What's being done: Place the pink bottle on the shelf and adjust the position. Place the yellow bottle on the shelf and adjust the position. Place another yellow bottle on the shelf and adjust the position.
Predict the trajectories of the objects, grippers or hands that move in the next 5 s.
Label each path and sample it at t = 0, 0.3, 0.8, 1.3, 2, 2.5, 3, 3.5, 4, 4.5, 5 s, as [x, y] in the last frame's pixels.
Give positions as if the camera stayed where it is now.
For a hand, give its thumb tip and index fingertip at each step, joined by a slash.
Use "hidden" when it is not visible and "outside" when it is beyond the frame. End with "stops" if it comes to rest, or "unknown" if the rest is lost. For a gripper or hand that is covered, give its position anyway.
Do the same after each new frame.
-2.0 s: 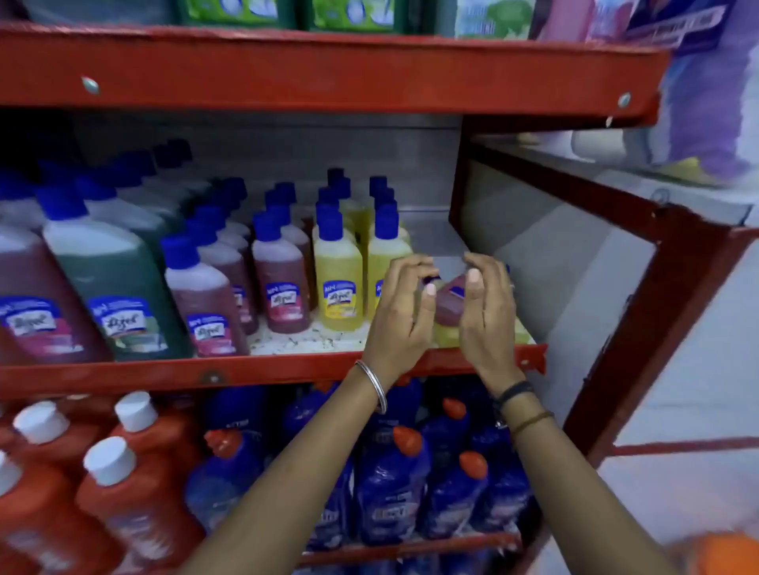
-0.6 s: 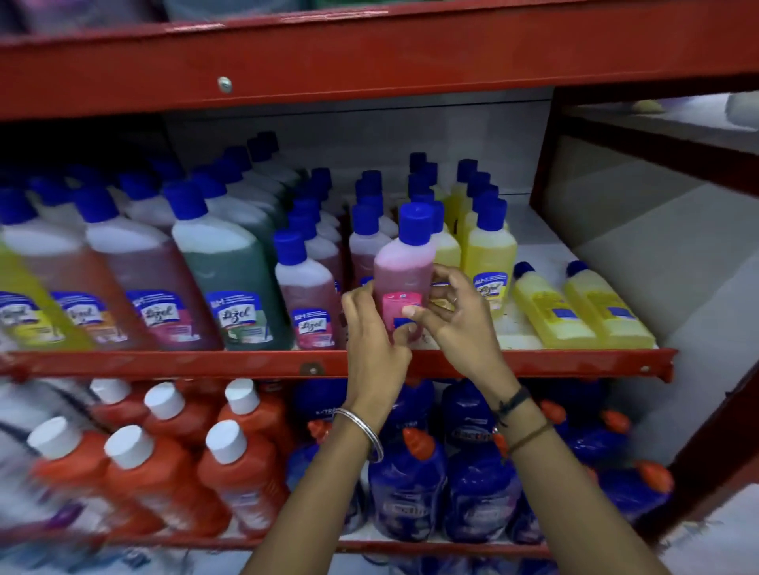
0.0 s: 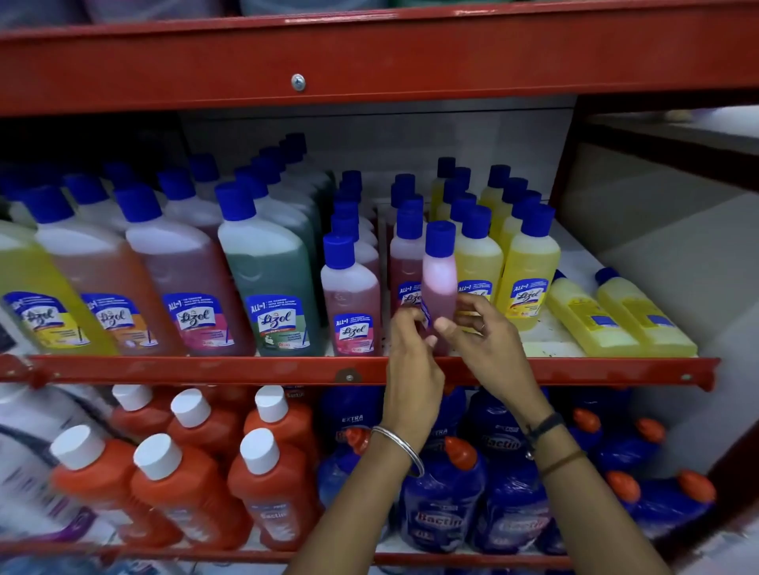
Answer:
small pink bottle with blue cap: [439, 290] [427, 286] [417, 287] [416, 294] stops
small yellow bottle with blue cap: [586, 318] [586, 318] [586, 318] [579, 301] [597, 273] [487, 292] stops
small yellow bottle with blue cap: [640, 314] [640, 314] [640, 314] [640, 314] [640, 314] [640, 314] [640, 314] [640, 314] [624, 311] [614, 275] [549, 289]
left hand: [425, 341]/[429, 319] [421, 345]/[426, 328] [435, 346]/[419, 320] [578, 330]/[567, 318] [575, 322]/[574, 289] [478, 336]/[466, 301] [470, 360]/[467, 302] [480, 354]/[461, 300] [618, 319]/[603, 312] [603, 319]/[582, 261] [541, 351]/[528, 298]
right hand: [438, 315]/[445, 295] [440, 311]/[431, 299] [451, 312]/[439, 305] [605, 318]/[608, 319] [587, 305]/[616, 284] [487, 323]/[510, 296] [492, 312]/[494, 297] [500, 307]/[504, 290] [645, 305]/[659, 318] [618, 298]/[624, 280] [555, 321]/[576, 297]

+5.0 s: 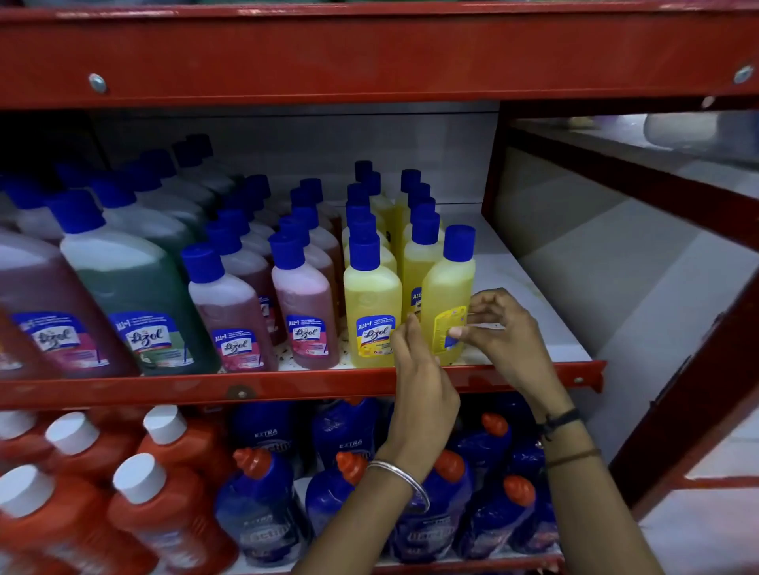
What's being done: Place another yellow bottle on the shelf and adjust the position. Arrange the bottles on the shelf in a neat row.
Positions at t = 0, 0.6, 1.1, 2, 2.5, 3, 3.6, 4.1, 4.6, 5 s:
left hand: [431, 362]/[418, 308] [425, 366]/[415, 308] [422, 369]/[411, 305] [370, 377]/[333, 317] [313, 376]/[277, 317] [315, 355]/[289, 340] [326, 374]/[278, 326] [211, 414]/[191, 334] [234, 368]/[189, 314] [147, 400]/[135, 337]
right hand: [448, 330]/[466, 305] [451, 325]/[461, 309] [457, 326]/[449, 328] [391, 344]/[377, 329] [323, 379]/[327, 337] [290, 355]/[326, 319] [300, 366]/[328, 331] [216, 383]/[268, 340] [182, 361]/[263, 330] [148, 386]/[203, 343]

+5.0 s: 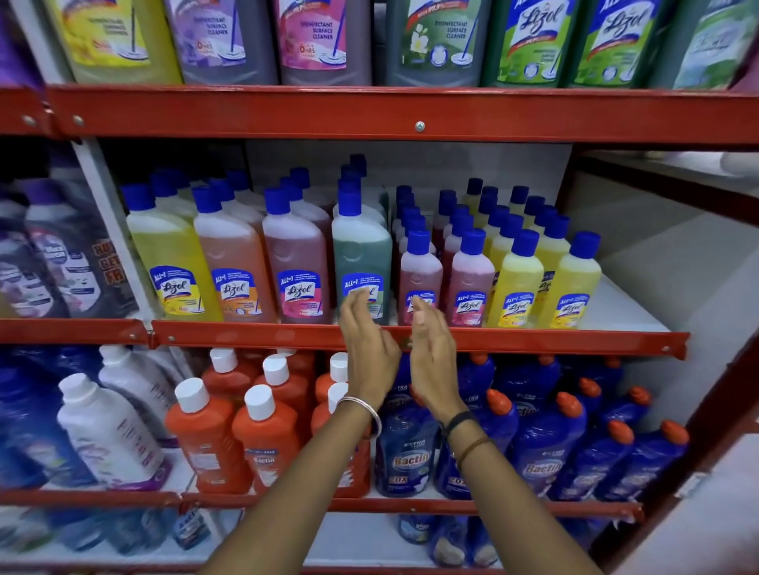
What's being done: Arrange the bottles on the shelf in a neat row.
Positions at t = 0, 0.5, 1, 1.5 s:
left hand: [373, 334]/[365, 291] [337, 328]/[322, 287] [291, 327]/[269, 284] [234, 318]/[210, 283]
right hand: [418, 311]/[411, 297] [376, 305]/[371, 302] [310, 290]/[312, 292] [240, 305]/[262, 298]

